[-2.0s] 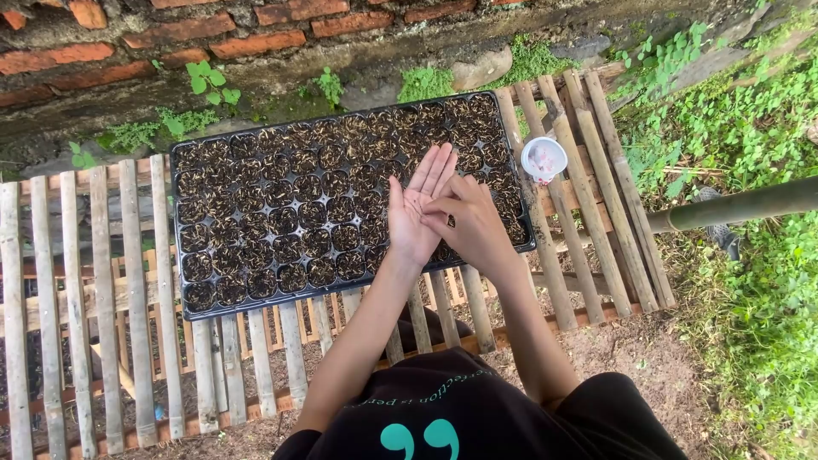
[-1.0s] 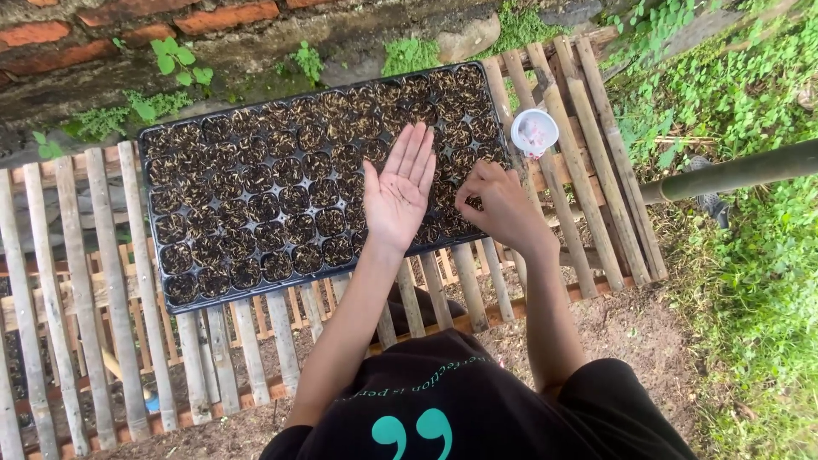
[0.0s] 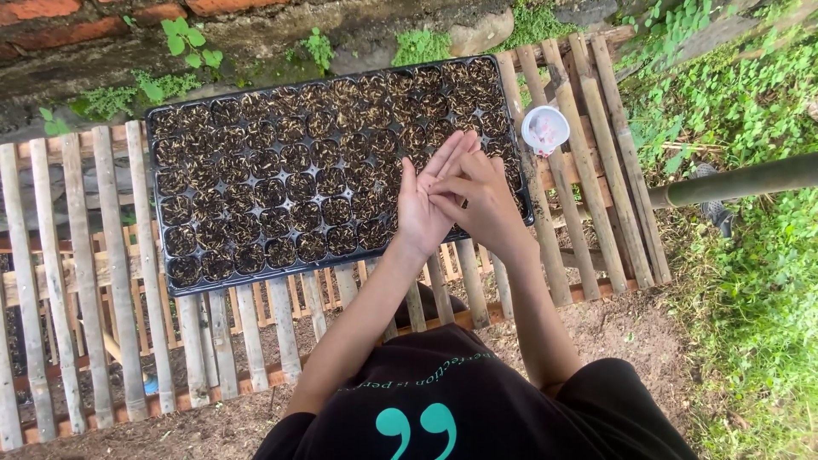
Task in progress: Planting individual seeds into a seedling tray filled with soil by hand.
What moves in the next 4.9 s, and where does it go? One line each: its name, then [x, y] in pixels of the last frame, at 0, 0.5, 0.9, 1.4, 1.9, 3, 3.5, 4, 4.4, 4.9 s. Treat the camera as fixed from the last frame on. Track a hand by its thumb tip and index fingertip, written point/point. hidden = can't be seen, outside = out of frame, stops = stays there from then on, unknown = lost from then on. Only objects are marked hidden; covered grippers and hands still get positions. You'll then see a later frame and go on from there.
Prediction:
left hand: [400, 155]/[461, 134] [403, 154]/[462, 134] [408, 155]/[465, 136] [398, 155]/[454, 134] [387, 149]/[438, 129] [384, 151]/[433, 129] stops
right hand: [427, 200]/[429, 193] [437, 200]/[444, 195] [433, 199]/[445, 194] [449, 197]/[457, 196] [461, 221]/[468, 217] [460, 223]/[466, 215] [458, 218]/[464, 212] [459, 221]/[463, 215] [461, 216]/[461, 215] [459, 223]/[465, 217]

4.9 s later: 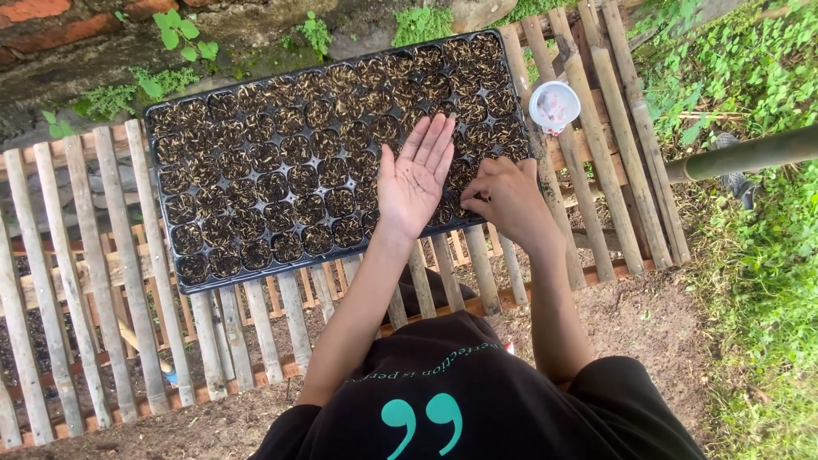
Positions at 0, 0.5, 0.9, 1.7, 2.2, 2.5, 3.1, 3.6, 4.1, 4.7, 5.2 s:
white plastic cup with red dots: [553, 107] [553, 107] [553, 107] [553, 107] [553, 107] [553, 107] [551, 107] [556, 107] [585, 109] [542, 125] [532, 120]
left hand: [384, 141]/[429, 117] [382, 142]/[427, 118] [383, 140]/[439, 114] [388, 147]/[448, 124] [411, 156]/[428, 119] [432, 152]/[441, 111] [469, 146]/[489, 113] [480, 136]/[502, 104] [482, 133]/[503, 102] [493, 132]/[512, 119] [503, 122]/[517, 118]
right hand: [466, 211]/[472, 204] [459, 210]/[465, 204] [462, 185]/[465, 182] [418, 195]/[424, 187] [462, 166]/[458, 163] [547, 133]/[582, 96] [532, 121]/[572, 87] [535, 123]/[577, 88] [563, 130]/[605, 80] [517, 149]/[559, 86] [511, 143]/[548, 83]

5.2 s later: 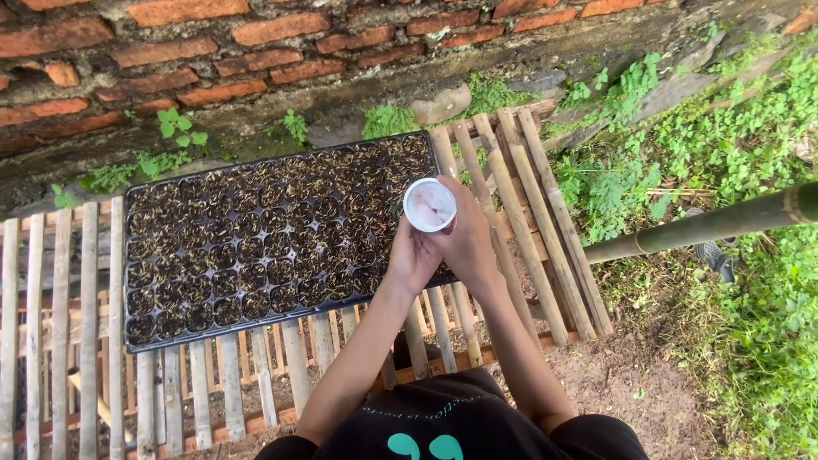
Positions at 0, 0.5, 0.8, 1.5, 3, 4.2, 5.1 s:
white plastic cup with red dots: [429, 206] [416, 202] [415, 204] [420, 225] [351, 202] [413, 227] [404, 226]
left hand: [417, 205]/[434, 201] [408, 208]/[420, 200] [406, 215]/[414, 202] [360, 219]/[404, 192] [380, 221]/[350, 183] [441, 256]/[421, 197] [367, 218]/[400, 197]
right hand: [416, 223]/[439, 177] [398, 214]/[433, 175] [396, 221]/[421, 188] [406, 227]/[426, 191] [338, 230]/[359, 183] [394, 244]/[393, 206] [420, 213]/[398, 201]

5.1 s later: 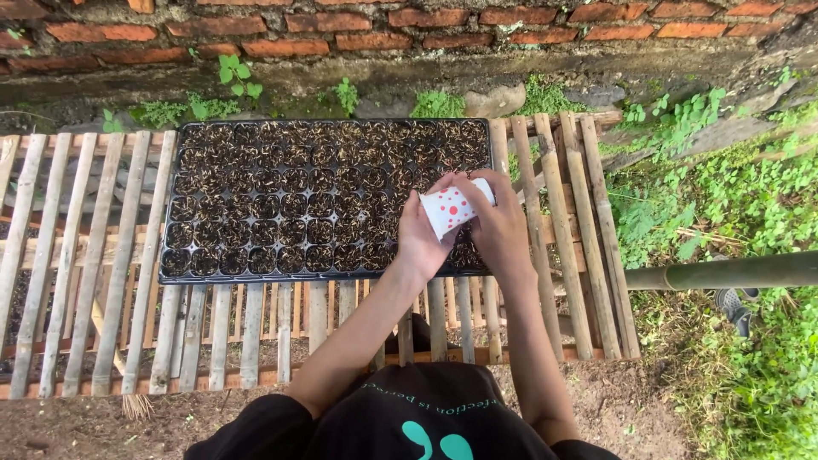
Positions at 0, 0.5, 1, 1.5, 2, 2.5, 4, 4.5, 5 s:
white plastic cup with red dots: [455, 207] [448, 217] [446, 216] [460, 208] [479, 192] [488, 186] [523, 190] [547, 203] [552, 196]
small pile of yellowish seeds: hidden hidden hidden [431, 225] [425, 231] [420, 228] [437, 237] [452, 242] [459, 249]
left hand: [413, 195]/[450, 180] [416, 196]/[449, 173] [418, 199]/[446, 177] [419, 188]/[450, 166] [414, 197]/[436, 173] [411, 194]/[433, 170] [433, 202]/[455, 184] [450, 208]/[474, 193] [463, 215]/[488, 204]
right hand: [472, 198]/[454, 181] [467, 198]/[444, 192] [465, 198]/[442, 192] [471, 200]/[465, 181] [461, 212]/[484, 173] [461, 209]/[480, 181] [514, 200]/[535, 190] [540, 216]/[561, 216] [526, 199]/[554, 210]

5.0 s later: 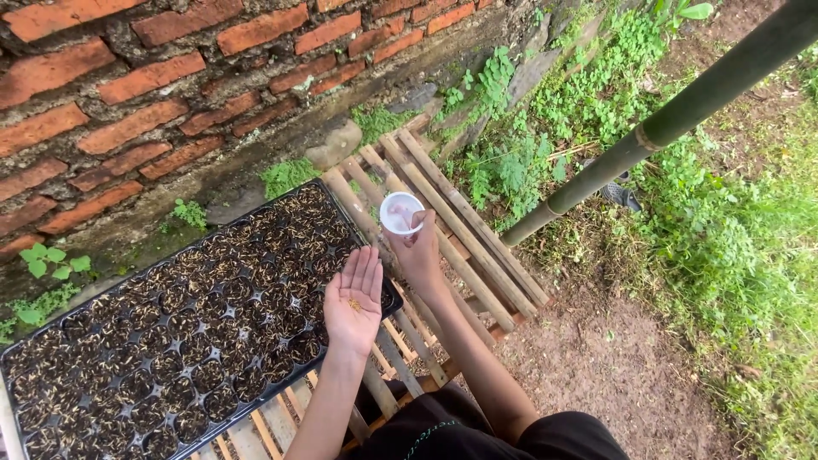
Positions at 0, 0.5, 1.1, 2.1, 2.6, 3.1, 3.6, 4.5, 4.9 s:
white plastic cup with red dots: [403, 215] [388, 227] [377, 223] [371, 222] [369, 224] [366, 225] [354, 224] stops
small pile of yellowish seeds: [354, 304] [351, 301] [350, 303] [343, 288] [334, 291] [323, 296] [284, 297] [270, 300] [269, 300]
left hand: [340, 273]/[356, 251] [338, 271]/[353, 248] [336, 273]/[351, 249] [327, 260]/[341, 235] [318, 263]/[331, 237] [305, 266]/[318, 241] [258, 271]/[267, 243] [244, 277]/[252, 248] [242, 278]/[250, 249]
right hand: [384, 229]/[412, 225] [389, 242]/[390, 217] [388, 237]/[380, 202] [370, 241]/[380, 201] [374, 242]/[378, 200] [369, 243]/[372, 198] [347, 232]/[335, 215] [292, 208]/[288, 207] [295, 208]/[290, 209]

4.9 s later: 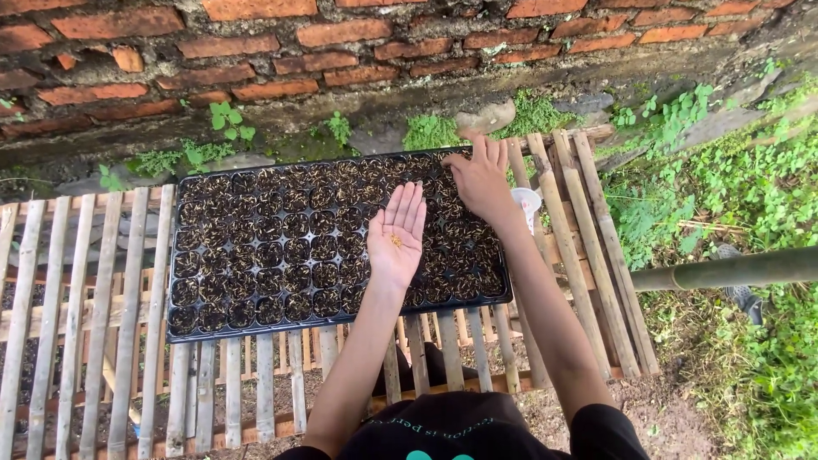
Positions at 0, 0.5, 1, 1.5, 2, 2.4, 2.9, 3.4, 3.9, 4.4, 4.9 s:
right hand: [450, 166]/[443, 164] [465, 164]/[450, 162] [465, 185]/[449, 187] [462, 187]/[452, 191] [459, 191]/[446, 190] [469, 196]/[453, 195] [466, 214]/[451, 217] [474, 217]/[459, 217] [469, 235]/[457, 240] [474, 231]/[459, 231] [472, 260]/[459, 266]

